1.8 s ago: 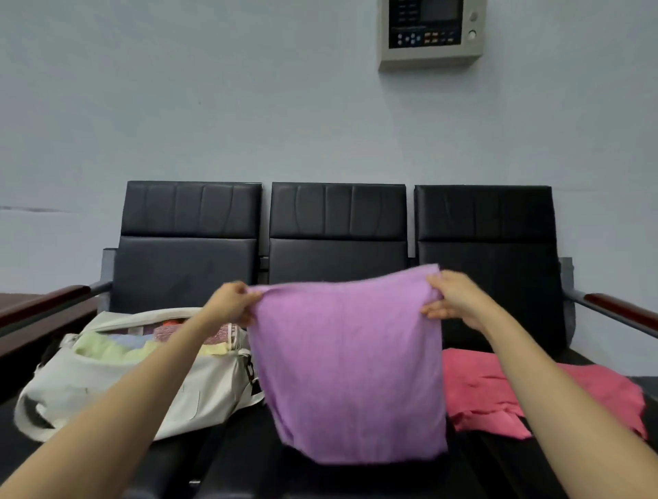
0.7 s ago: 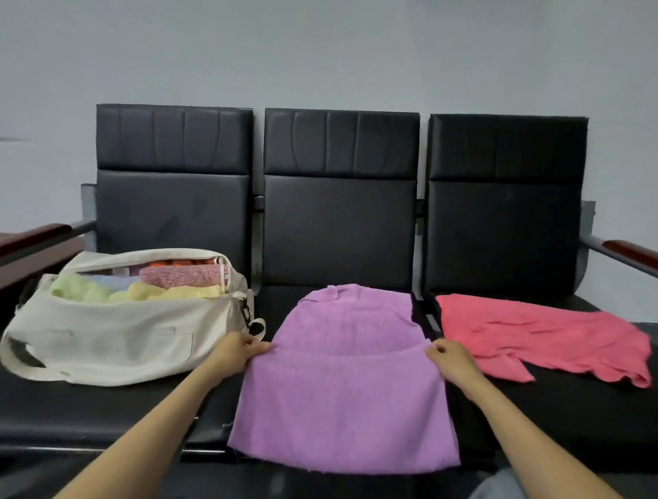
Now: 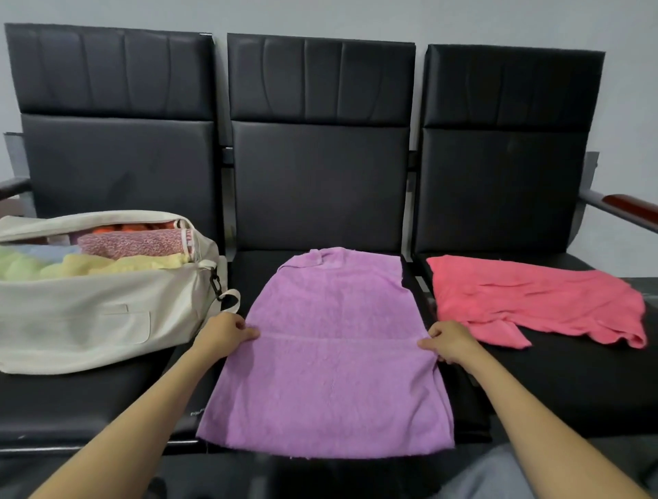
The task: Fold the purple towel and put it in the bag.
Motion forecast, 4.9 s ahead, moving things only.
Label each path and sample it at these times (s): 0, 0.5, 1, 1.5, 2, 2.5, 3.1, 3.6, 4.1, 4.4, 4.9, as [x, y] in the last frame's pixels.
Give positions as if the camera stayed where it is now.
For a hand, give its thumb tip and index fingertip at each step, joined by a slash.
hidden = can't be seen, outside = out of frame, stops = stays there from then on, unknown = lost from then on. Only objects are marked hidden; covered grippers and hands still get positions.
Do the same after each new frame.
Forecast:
purple towel: [334, 355] [333, 354] [334, 339] [336, 225] [322, 225] [323, 255] [310, 259] [309, 237] [324, 299] [325, 325] [325, 346]
left hand: [257, 331]/[240, 338] [256, 343]/[246, 341] [247, 279]/[251, 270] [179, 64]/[173, 37] [180, 65]/[183, 55] [194, 110]/[187, 101] [173, 124]/[169, 108] [162, 87]/[151, 94] [223, 176]/[209, 171] [239, 251]/[227, 250] [230, 371]/[214, 363]
right hand: [421, 346]/[437, 342] [422, 350]/[432, 349] [433, 303]/[417, 293] [500, 84]/[488, 49] [473, 94]/[465, 77] [465, 136]/[453, 129] [452, 120]/[440, 122] [479, 80]/[473, 96] [442, 162]/[433, 172] [417, 247]/[413, 254] [421, 343]/[427, 353]

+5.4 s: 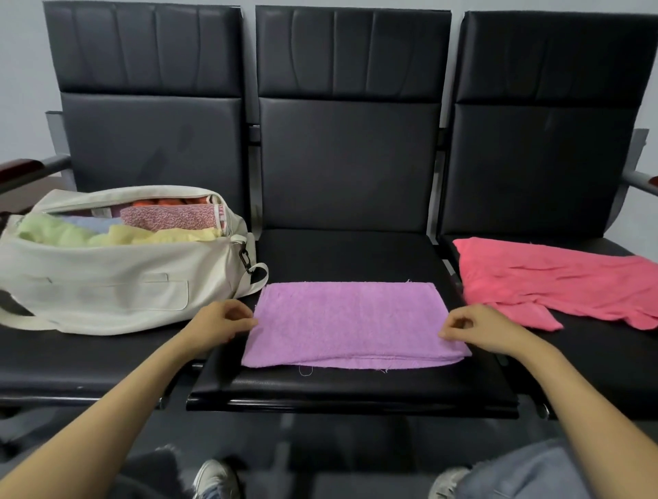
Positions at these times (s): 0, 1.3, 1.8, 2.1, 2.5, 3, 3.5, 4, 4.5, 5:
purple towel: [353, 324] [376, 322] [373, 318] [370, 321] [375, 319] [375, 320] [374, 320] [356, 283] [346, 274] [255, 225]
left hand: [260, 323]/[251, 324] [396, 297]/[398, 271] [342, 289]/[342, 280] [335, 293]/[329, 286] [355, 316]/[345, 300] [354, 322]/[327, 286] [353, 316]/[341, 307] [325, 291]/[326, 250] [315, 290]/[307, 268] [223, 220]/[206, 215]
right hand: [441, 337]/[446, 342] [412, 290]/[404, 300] [386, 292]/[382, 283] [399, 318]/[392, 302] [408, 314]/[412, 300] [385, 321]/[393, 332] [386, 319]/[410, 309] [377, 283]/[374, 251] [374, 274]/[383, 260] [291, 222]/[308, 210]

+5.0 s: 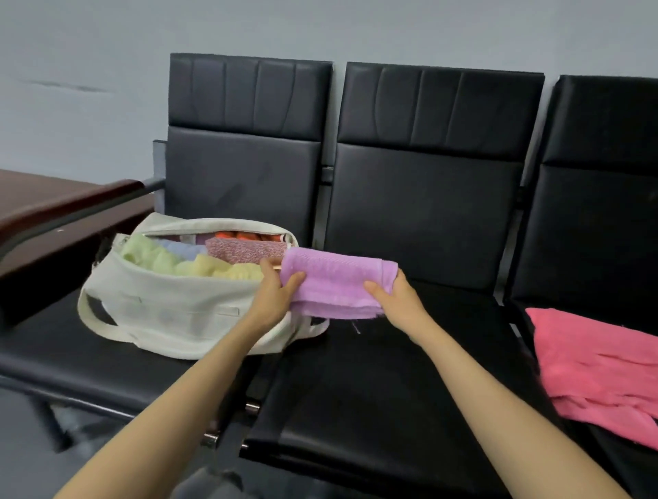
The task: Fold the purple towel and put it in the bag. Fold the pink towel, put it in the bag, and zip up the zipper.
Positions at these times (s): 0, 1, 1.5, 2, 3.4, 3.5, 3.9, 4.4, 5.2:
purple towel: [337, 283] [190, 230] stops
pink towel: [601, 370] [601, 370] [601, 370] [601, 370] outside outside [632, 395] [468, 356] [406, 334]
left hand: [302, 268]/[286, 260] [152, 221]/[148, 219] [192, 255]/[184, 250] [313, 257]/[309, 262] [587, 393]/[578, 390] [570, 367]/[575, 371] [561, 386]/[570, 389] [427, 277]/[438, 284] [373, 348]/[378, 335]
right hand: [366, 278]/[382, 266] [220, 230]/[227, 219] [214, 244]/[216, 238] [352, 256]/[346, 250] [657, 410]/[652, 392] [654, 427]/outside outside/[655, 421] [520, 323]/[506, 312] [445, 355]/[435, 347]

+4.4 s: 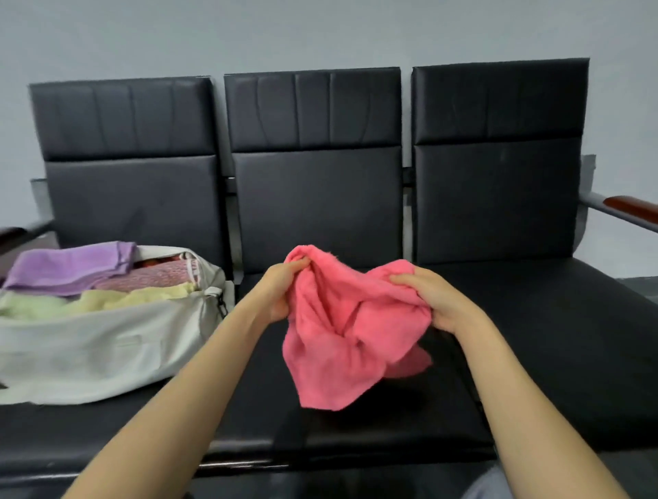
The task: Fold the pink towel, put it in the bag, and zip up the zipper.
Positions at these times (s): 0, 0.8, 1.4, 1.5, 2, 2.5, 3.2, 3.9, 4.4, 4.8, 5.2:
pink towel: [350, 324] [313, 319] [309, 317] [313, 313] [320, 320] [328, 329] [325, 300] [327, 346] [334, 353] stops
left hand: [311, 263]/[321, 267] [283, 339]/[290, 326] [271, 338]/[260, 339] [273, 324]/[277, 319] [306, 335]/[306, 328] [238, 340]/[240, 341] [238, 239]/[240, 253] [223, 324]/[225, 337] [247, 340]/[246, 351] [259, 352]/[246, 359] [261, 356]/[270, 335]
right hand: [390, 285]/[377, 279] [348, 329]/[341, 325] [333, 344]/[339, 342] [353, 333]/[355, 331] [340, 338]/[364, 338] [416, 333]/[410, 335] [400, 247]/[393, 247] [427, 315]/[417, 312] [408, 337]/[417, 340] [399, 351]/[412, 349] [410, 346]/[388, 327]

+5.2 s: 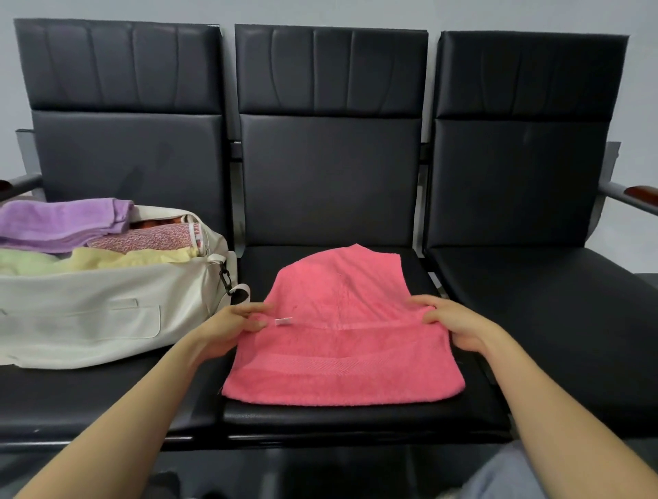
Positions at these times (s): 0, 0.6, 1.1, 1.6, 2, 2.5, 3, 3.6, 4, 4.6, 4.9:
pink towel: [344, 329] [350, 244] [353, 210] [354, 232] [352, 236] [352, 224] [337, 241] [359, 246] [361, 271] [341, 336] [343, 342]
left hand: [266, 328]/[275, 308] [251, 215]/[246, 175] [203, 82]/[187, 30] [197, 73]/[205, 49] [211, 87]/[224, 80] [197, 60]/[189, 39] [173, 82]/[181, 57] [183, 93]/[164, 85] [211, 104]/[207, 98] [237, 294]/[232, 296] [237, 353]/[236, 350]
right hand: [423, 325]/[401, 304] [461, 228]/[451, 188] [500, 100]/[492, 44] [503, 87]/[493, 52] [502, 100]/[491, 84] [522, 61]/[526, 33] [520, 92]/[518, 82] [536, 102]/[537, 86] [514, 92]/[515, 89] [432, 298]/[434, 296] [444, 360]/[441, 353]

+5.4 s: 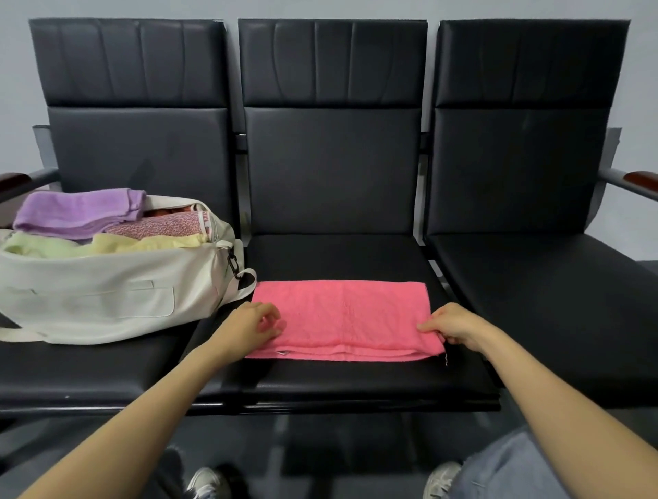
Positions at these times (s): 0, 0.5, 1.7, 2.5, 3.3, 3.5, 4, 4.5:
pink towel: [344, 320] [348, 322] [351, 319] [358, 314] [356, 312] [350, 300] [344, 265] [343, 279]
left hand: [284, 328]/[278, 325] [285, 336]/[287, 325] [356, 289]/[360, 265] [322, 317]/[319, 303] [330, 307]/[318, 305] [321, 289]/[310, 266] [307, 275]/[308, 237] [310, 293]/[305, 268]
right hand: [419, 330]/[433, 330] [434, 337]/[450, 330] [383, 299]/[376, 301] [379, 302]/[379, 290] [373, 301]/[383, 296] [377, 283]/[393, 260] [380, 276]/[374, 238] [381, 280]/[378, 257]

